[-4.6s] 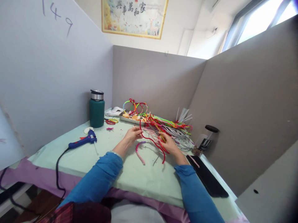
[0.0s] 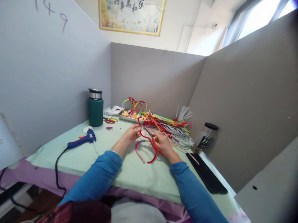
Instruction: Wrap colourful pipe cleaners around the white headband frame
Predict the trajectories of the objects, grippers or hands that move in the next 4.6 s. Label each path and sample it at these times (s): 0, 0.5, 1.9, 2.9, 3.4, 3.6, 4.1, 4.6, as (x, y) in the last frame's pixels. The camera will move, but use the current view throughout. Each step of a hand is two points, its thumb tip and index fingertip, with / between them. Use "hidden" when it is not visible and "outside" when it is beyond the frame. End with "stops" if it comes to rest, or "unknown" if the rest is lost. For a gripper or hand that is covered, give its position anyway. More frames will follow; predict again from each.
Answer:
red pipe cleaner: (150, 140) (152, 139) (148, 131) (145, 129) (131, 115) (137, 120) (152, 129) (163, 124)
scissors with yellow and red handles: (152, 135) (163, 137) (172, 140) stops
left hand: (142, 128)/(140, 127) (142, 127)/(141, 127) (137, 126)/(135, 127) (129, 125)/(128, 124) (122, 123)/(121, 123) (123, 123)/(122, 123) (138, 125)/(138, 126) (147, 130)/(145, 131)
right hand: (152, 140)/(151, 136) (165, 138)/(164, 134) (154, 131)/(151, 136) (167, 129)/(164, 131) (154, 137)/(155, 136) (152, 145)/(151, 143) (151, 138)/(151, 136) (155, 132)/(154, 136)

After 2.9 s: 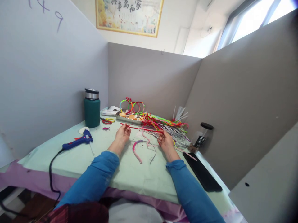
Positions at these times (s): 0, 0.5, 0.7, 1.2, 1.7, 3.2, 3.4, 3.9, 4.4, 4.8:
red pipe cleaner: (142, 129) (129, 115) (135, 120) (149, 130) (161, 124) (153, 133) (153, 133) (153, 132) (150, 133) (148, 134)
white headband with pink wrapping: (142, 141) (142, 141) (142, 141) (142, 141) (142, 141) (146, 141) (146, 141) (147, 140) (148, 134) (147, 131)
left hand: (127, 125)/(125, 125) (119, 124)/(118, 124) (121, 124)/(120, 124) (136, 125)/(135, 126) (144, 131)/(142, 131) (145, 142)/(146, 144) (146, 143)/(147, 144) (149, 141)/(148, 142) (148, 136)/(150, 135) (147, 134)/(148, 133)
right hand: (164, 129)/(161, 131) (152, 137)/(152, 136) (149, 145)/(148, 143) (149, 138)/(148, 136) (152, 133)/(151, 136) (149, 135)/(152, 140) (150, 134)/(152, 139) (151, 132)/(153, 137) (149, 134)/(149, 138) (147, 135)/(148, 140)

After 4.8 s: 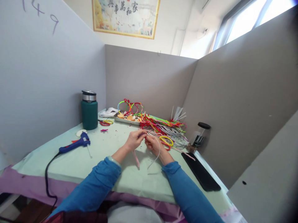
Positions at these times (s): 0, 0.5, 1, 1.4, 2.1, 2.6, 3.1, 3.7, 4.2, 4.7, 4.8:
red pipe cleaner: (146, 135) (144, 134) (141, 138) (146, 143) (149, 145) (150, 143) (148, 119) (146, 117) (148, 117) (150, 123) (150, 124)
white headband with pink wrapping: (146, 133) (135, 125) (137, 126) (141, 131) (143, 133) (143, 137) (144, 137) (143, 139) (145, 142) (145, 141) (146, 140)
left hand: (145, 135)/(146, 135) (139, 127)/(136, 129) (138, 126)/(135, 129) (143, 133)/(141, 135) (146, 136)/(142, 140) (146, 139)/(142, 142) (146, 139)/(144, 142) (147, 141)/(144, 143) (149, 146)/(145, 147) (148, 143)/(146, 146) (148, 142)/(147, 145)
right hand: (146, 136)/(147, 141) (145, 136)/(144, 134) (143, 140)/(145, 143) (144, 137)/(144, 136) (145, 139)/(144, 136) (145, 139)/(145, 140) (144, 137)/(146, 137) (150, 134)/(148, 137) (146, 137)/(150, 141) stops

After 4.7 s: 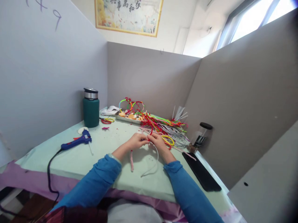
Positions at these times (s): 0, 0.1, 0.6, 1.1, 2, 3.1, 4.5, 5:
red pipe cleaner: (151, 122) (151, 123) (152, 129) (157, 134) (159, 144) (141, 136) (156, 121) (161, 130)
white headband with pink wrapping: (146, 140) (147, 139) (147, 134) (143, 128) (145, 132) (146, 140) (147, 134) (144, 131)
left hand: (149, 142)/(147, 145) (149, 141)/(148, 143) (148, 137)/(151, 136) (144, 130)/(142, 132) (145, 136)/(146, 138) (149, 141)/(145, 146) (148, 135)/(148, 135) (145, 132)/(142, 136)
right hand: (148, 135)/(149, 139) (148, 135)/(149, 139) (149, 134)/(151, 138) (148, 134)/(147, 134) (148, 135)/(145, 133) (147, 137)/(147, 138) (150, 134)/(152, 136) (146, 137)/(145, 137)

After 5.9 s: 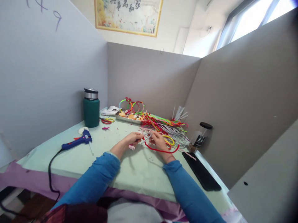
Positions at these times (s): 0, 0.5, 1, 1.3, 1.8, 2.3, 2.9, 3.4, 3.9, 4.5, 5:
red pipe cleaner: (161, 151) (159, 150) (158, 145) (159, 145) (158, 142) (157, 140) (157, 131) (158, 132) (155, 122) (154, 146) (156, 130)
white headband with pink wrapping: (143, 134) (144, 133) (144, 134) (145, 136) (145, 136) (145, 142) (146, 139) (146, 132) (144, 130) (142, 133) (142, 133)
left hand: (146, 136)/(141, 138) (147, 137)/(141, 140) (147, 137)/(143, 140) (148, 140)/(146, 143) (146, 137)/(145, 140) (150, 141)/(147, 146) (148, 141)/(148, 139) (147, 133)/(147, 134) (144, 130)/(140, 134) (143, 134)/(141, 138) (145, 133)/(140, 137)
right hand: (150, 135)/(148, 135) (146, 140)/(144, 136) (145, 139)/(146, 138) (146, 136)/(147, 139) (150, 136)/(147, 131) (148, 135)/(150, 139) (147, 135)/(150, 140) (150, 133)/(151, 137) (148, 134)/(148, 133) (143, 140)/(140, 139) (150, 134)/(149, 133)

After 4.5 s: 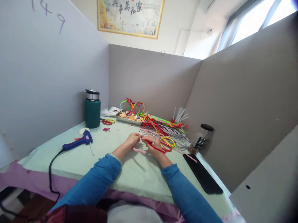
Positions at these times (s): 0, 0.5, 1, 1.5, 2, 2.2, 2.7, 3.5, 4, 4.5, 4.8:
red pipe cleaner: (155, 147) (156, 131) (160, 156) (158, 163) (156, 165) (157, 162) (159, 155) (161, 135) (159, 135) (159, 141) (158, 143)
white headband with pink wrapping: (142, 134) (142, 135) (143, 140) (142, 142) (142, 141) (142, 141) (144, 141) (145, 141) (146, 135) (144, 130) (142, 130)
left hand: (144, 135)/(141, 139) (145, 134)/(141, 138) (146, 141)/(141, 143) (146, 143)/(142, 144) (145, 144)/(141, 144) (146, 142)/(141, 143) (149, 140)/(146, 144) (149, 141)/(147, 145) (149, 137)/(146, 138) (145, 130)/(143, 132) (142, 131)/(140, 134)
right hand: (143, 141)/(141, 140) (151, 135)/(149, 134) (147, 145)/(145, 140) (144, 147)/(142, 147) (144, 149)/(142, 149) (145, 144)/(143, 144) (147, 137)/(147, 141) (153, 133)/(151, 135) (150, 134)/(152, 139) (148, 137)/(147, 142) (146, 138)/(144, 141)

